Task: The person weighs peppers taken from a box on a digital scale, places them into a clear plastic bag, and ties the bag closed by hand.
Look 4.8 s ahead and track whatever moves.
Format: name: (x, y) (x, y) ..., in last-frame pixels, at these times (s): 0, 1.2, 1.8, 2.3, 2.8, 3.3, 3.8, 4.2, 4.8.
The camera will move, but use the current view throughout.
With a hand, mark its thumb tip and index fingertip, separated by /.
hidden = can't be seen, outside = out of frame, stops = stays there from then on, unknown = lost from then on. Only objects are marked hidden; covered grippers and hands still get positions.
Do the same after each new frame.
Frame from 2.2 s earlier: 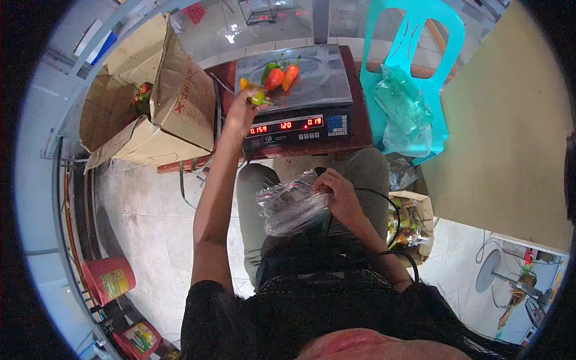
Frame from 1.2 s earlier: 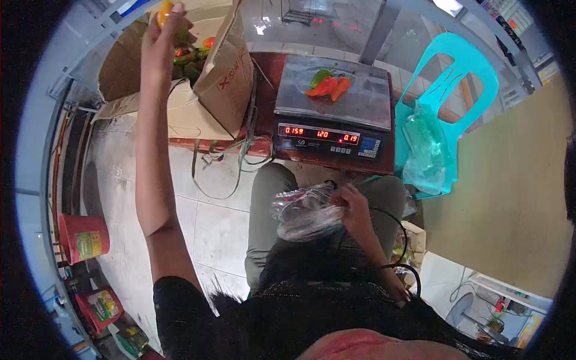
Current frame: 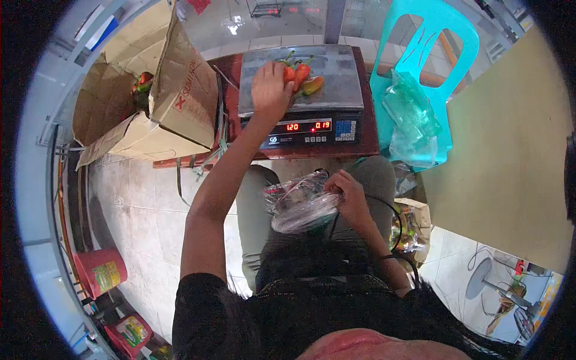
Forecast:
clear plastic bag: (301, 203) (299, 206) (300, 206) (293, 206) (301, 205) (304, 200) (300, 202) (291, 205) (283, 205)
large cardboard box of peppers: (148, 94) (148, 94) (148, 94) (148, 94) (148, 94) (148, 94) (148, 94) (148, 94) (135, 116)
bright green pepper: (277, 70) (277, 70) (277, 70) (277, 70) (277, 70) (274, 74) (248, 35) (105, 63) (138, 109)
left hand: (293, 82)/(284, 68) (278, 86)/(263, 73) (257, 81)/(250, 74) (208, 60)/(207, 53) (278, 63)/(270, 64) (289, 68)/(273, 66) (235, 26)/(236, 24) (118, 69)/(112, 54) (138, 123)/(134, 130)
right hand: (337, 197)/(331, 189) (332, 201)/(328, 192) (334, 200)/(329, 192) (325, 199)/(320, 191) (332, 197)/(329, 190) (336, 192)/(336, 187) (332, 195)/(328, 186) (322, 195)/(316, 186) (311, 196)/(305, 186)

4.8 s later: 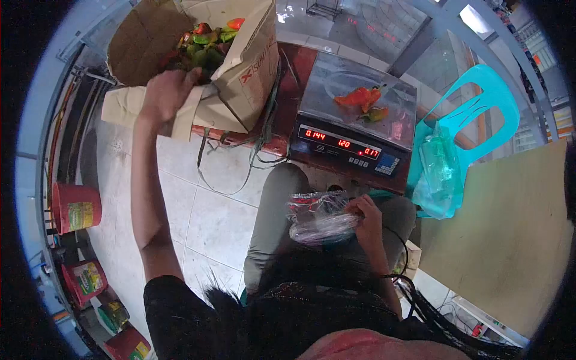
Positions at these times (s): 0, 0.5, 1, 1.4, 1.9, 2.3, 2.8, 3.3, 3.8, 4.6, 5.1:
clear plastic bag: (321, 219) (314, 216) (310, 219) (313, 216) (314, 214) (312, 216) (313, 216) (316, 219) (329, 225) (341, 228) (338, 230)
large cardboard box of peppers: (198, 65) (180, 78) (193, 61) stops
round orange-brown pepper: hidden hidden hidden hidden hidden hidden hidden (216, 23) (349, 108) (357, 114) (357, 116)
left hand: (197, 75)/(184, 81) (193, 89)/(180, 113) (205, 50)/(204, 51) (214, 48)/(212, 44) (230, 55)/(228, 47) (233, 55)/(234, 48) (239, 50)/(237, 39) (215, 22)/(218, 22) (351, 123)/(349, 101) (357, 125)/(352, 106) (347, 126)/(342, 110)
right hand: (351, 218)/(350, 208) (342, 213)/(342, 205) (339, 217)/(338, 207) (342, 213)/(341, 205) (342, 211)/(342, 203) (339, 214)/(339, 206) (341, 215)/(341, 208) (344, 216)/(345, 209) (358, 225)/(358, 215) (370, 230)/(371, 223) (368, 230)/(369, 224)

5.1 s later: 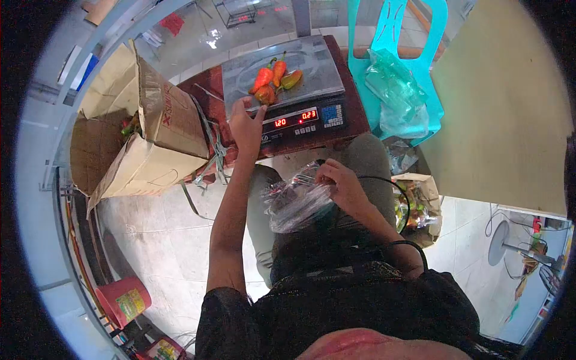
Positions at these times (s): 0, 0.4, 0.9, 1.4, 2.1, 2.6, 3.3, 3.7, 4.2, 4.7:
clear plastic bag: (297, 200) (299, 197) (299, 196) (296, 199) (300, 197) (297, 198) (292, 202) (283, 204) (269, 203) (259, 202)
large cardboard box of peppers: (137, 130) (137, 130) (137, 130) (137, 130) (137, 130) (137, 130) (137, 130) (137, 130) (131, 147) (131, 160)
yellow-green pepper with orange tip: (292, 80) (292, 80) (292, 80) (292, 80) (297, 77) (300, 66) (184, 52) (101, 113) (140, 134) (140, 134)
left hand: (263, 108)/(249, 100) (269, 101)/(255, 93) (272, 98)/(258, 90) (255, 113)/(245, 106) (294, 82)/(283, 68) (298, 77)/(292, 62) (179, 72)/(165, 61) (101, 123)/(92, 121) (120, 165)/(126, 172) (137, 191)/(141, 195)
right hand: (330, 185)/(322, 179) (324, 186)/(321, 178) (332, 184)/(325, 177) (324, 185)/(320, 179) (337, 184)/(327, 177) (328, 185)/(323, 178) (321, 188)/(313, 179) (312, 189)/(299, 177) (292, 188)/(286, 180) (277, 187)/(272, 179)

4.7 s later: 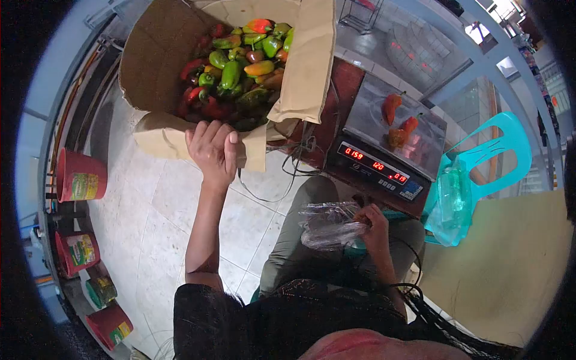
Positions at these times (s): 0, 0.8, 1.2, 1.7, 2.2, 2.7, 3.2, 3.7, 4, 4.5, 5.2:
clear plastic bag: (332, 225) (349, 226) (366, 231) (370, 236) (376, 239) (379, 245) (384, 242) (391, 240) (379, 235) (372, 225) (374, 227)
large cardboard box of peppers: (229, 79) (242, 58) (261, 60) stops
small green pepper: hidden hidden hidden hidden outside (416, 118) (408, 119) (400, 120) stops
left hand: (236, 132)/(231, 137) (248, 85)/(242, 85) (266, 67)/(262, 65) (265, 57)/(261, 55) outside (421, 126)/(409, 111) (412, 121)/(398, 110) (386, 243)/(393, 225) (366, 224)/(372, 217) (361, 216)/(362, 210) (361, 219)/(365, 210)
right hand: (357, 224)/(359, 217) (374, 226)/(380, 222) (390, 235)/(396, 231) (395, 243)/(397, 235) (395, 243)/(400, 238) (400, 249)/(404, 244) (402, 248)/(408, 242) (401, 243)/(406, 236) (394, 242)/(400, 233) (406, 194)/(413, 181) (399, 146)/(406, 133)

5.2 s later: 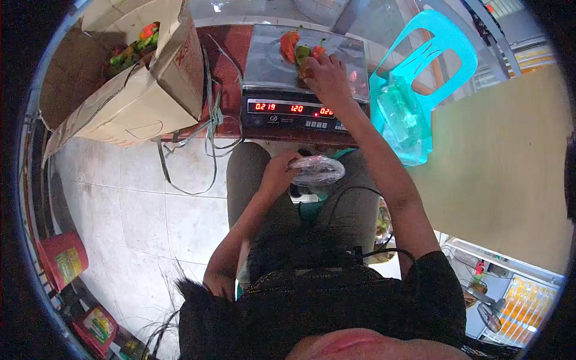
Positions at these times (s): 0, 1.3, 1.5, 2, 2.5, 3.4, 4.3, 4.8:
pointed red pepper: (289, 46) (317, 23) (337, 47) (333, 69) (328, 67) (329, 66) (344, 32) (235, 24)
right hand: (307, 78)/(308, 62) (316, 30)/(310, 13) (341, 42)/(332, 36) (338, 62)/(330, 52) (328, 60)/(314, 45) (337, 62)/(333, 49) (343, 37)/(340, 20) outside

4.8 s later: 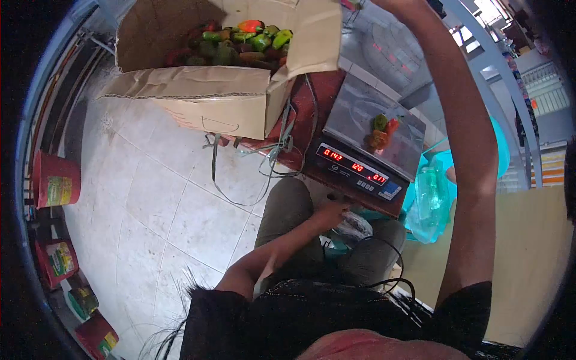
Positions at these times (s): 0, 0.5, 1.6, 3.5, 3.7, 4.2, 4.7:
pointed red pepper: (333, 65) (242, 37) hidden hidden hidden hidden hidden
olive green pepper: hidden hidden hidden hidden (423, 109) (402, 151) (407, 156)

